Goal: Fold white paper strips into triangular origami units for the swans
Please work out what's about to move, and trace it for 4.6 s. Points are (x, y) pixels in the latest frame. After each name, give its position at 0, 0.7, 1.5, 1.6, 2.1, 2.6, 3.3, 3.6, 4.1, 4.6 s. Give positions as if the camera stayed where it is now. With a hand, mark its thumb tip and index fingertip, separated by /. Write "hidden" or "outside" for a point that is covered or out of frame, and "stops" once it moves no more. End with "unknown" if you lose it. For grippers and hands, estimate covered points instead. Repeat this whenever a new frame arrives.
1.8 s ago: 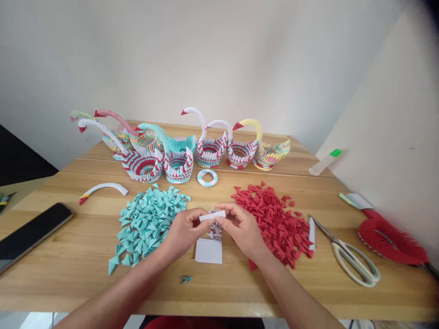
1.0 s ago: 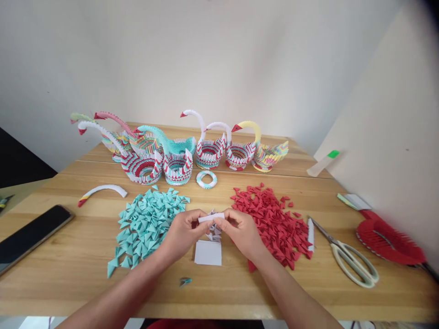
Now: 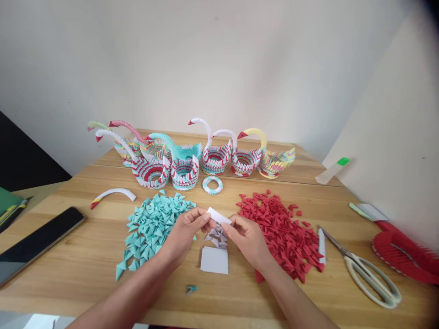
white paper strip: (219, 218) (215, 222) (218, 230) (221, 229) (219, 227) (218, 228) (220, 227) (218, 227) (217, 227) (216, 221)
left hand: (212, 213)/(212, 225) (213, 218)/(209, 231) (218, 233)/(218, 241) (221, 232)/(220, 239) (221, 228)/(219, 232) (217, 227)/(218, 233) (220, 231)/(222, 231) (218, 230)/(218, 238) (219, 230)/(215, 242) (217, 226)/(210, 238)
right hand: (223, 224)/(230, 235) (229, 224)/(221, 219) (221, 229)/(220, 231) (222, 228)/(219, 224) (225, 228)/(218, 227) (224, 229)/(216, 228) (225, 227)/(218, 225) (224, 227)/(217, 227) (220, 222)/(221, 231) (220, 222)/(221, 230)

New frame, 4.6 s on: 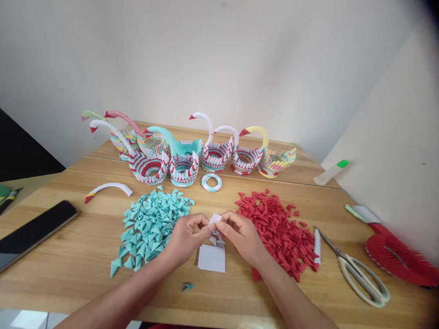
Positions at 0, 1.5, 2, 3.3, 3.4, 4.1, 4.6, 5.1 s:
white paper strip: (215, 220) (216, 230) (215, 228) (217, 227) (219, 228) (224, 226) (216, 232) (215, 225)
teal origami unit: hidden hidden hidden hidden (210, 223) (219, 227) (216, 234) (215, 226)
left hand: (216, 225)/(209, 237) (215, 233)/(210, 246) (219, 231)/(214, 242) (194, 213)/(196, 211) (206, 223)/(209, 224) (213, 226)/(215, 230) (212, 229)/(212, 238) (211, 227)/(210, 235)
right hand: (219, 221)/(220, 229) (221, 224)/(219, 235) (219, 226)/(215, 229) (216, 230)/(211, 224) (218, 233)/(215, 224) (221, 229)/(216, 225) (219, 232)/(215, 234) (222, 224)/(214, 223)

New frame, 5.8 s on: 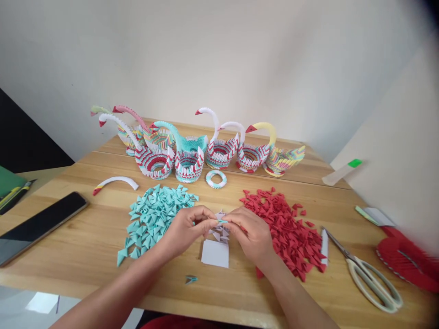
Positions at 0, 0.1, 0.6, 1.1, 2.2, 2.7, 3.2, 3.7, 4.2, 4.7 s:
teal origami unit: hidden hidden hidden hidden hidden (179, 211) (225, 222) (208, 216) (201, 220) (217, 233)
left hand: (218, 221)/(214, 227) (218, 222)/(215, 225) (219, 231)/(217, 237) (218, 224)/(218, 221) (155, 189)/(154, 193) (178, 202)/(174, 206) (224, 221)/(222, 222) (209, 216)/(207, 220) (196, 224)/(197, 220) (215, 237)/(217, 232)
right hand: (225, 222)/(221, 221) (225, 221)/(221, 222) (223, 228)/(225, 237) (225, 222)/(221, 227) (224, 223)/(216, 221) (223, 224)/(215, 222) (223, 224)/(227, 225) (228, 225)/(223, 224) (226, 224)/(220, 225) (220, 235)/(213, 225)

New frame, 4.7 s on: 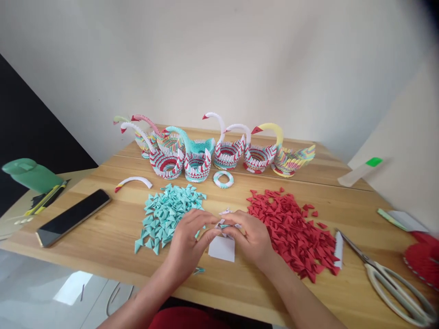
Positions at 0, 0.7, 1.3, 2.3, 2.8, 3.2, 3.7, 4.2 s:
left hand: (220, 228)/(222, 225) (216, 221)/(218, 234) (218, 228)/(219, 237) (227, 232)/(225, 243) (173, 206)/(176, 205) (166, 197)/(164, 197) (211, 226)/(214, 223) (215, 231)/(217, 233)
right hand: (224, 227)/(218, 217) (227, 227)/(220, 225) (225, 228)/(222, 233) (230, 228)/(225, 236) (227, 225)/(217, 220) (227, 224)/(218, 222) (221, 233)/(217, 225) (224, 229)/(220, 231)

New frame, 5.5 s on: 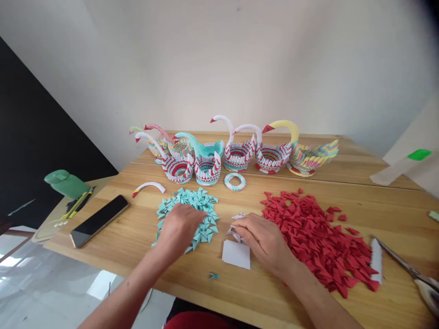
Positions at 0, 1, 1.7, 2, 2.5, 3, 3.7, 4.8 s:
teal origami unit: hidden (230, 207) (237, 222) (237, 222) (237, 224) (234, 216) (238, 224) hidden
left hand: (201, 215)/(204, 220) (228, 206)/(228, 205) (238, 223)/(235, 226) (235, 222)/(233, 225) (233, 221)/(232, 229) (230, 214)/(225, 226) (235, 224)/(235, 232) (155, 214)/(159, 211)
right hand: (238, 228)/(232, 229) (242, 221)/(238, 216) (244, 224)/(237, 222) (239, 226)/(236, 221) (239, 224)/(239, 228) (242, 221)/(236, 212) (242, 225)/(237, 225) (238, 226)/(235, 231)

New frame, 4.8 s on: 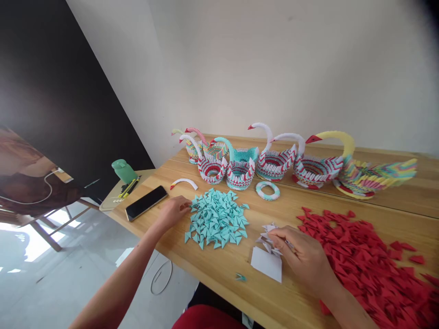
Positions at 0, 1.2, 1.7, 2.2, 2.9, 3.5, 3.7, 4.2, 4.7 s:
left hand: (189, 207)/(191, 205) (264, 240)/(272, 240) (257, 232)/(260, 237) (263, 242)/(267, 244) (213, 216)/(217, 213) (200, 204)/(204, 205) (198, 204)/(201, 205) (202, 201)/(202, 205) (226, 229)/(231, 212)
right hand: (274, 236)/(269, 239) (271, 238)/(269, 235) (276, 232)/(276, 241) (268, 239)/(268, 247) (266, 246)/(266, 254) (250, 223)/(244, 227) (247, 219)/(247, 229) (225, 209)/(218, 200) (227, 226)/(226, 222)

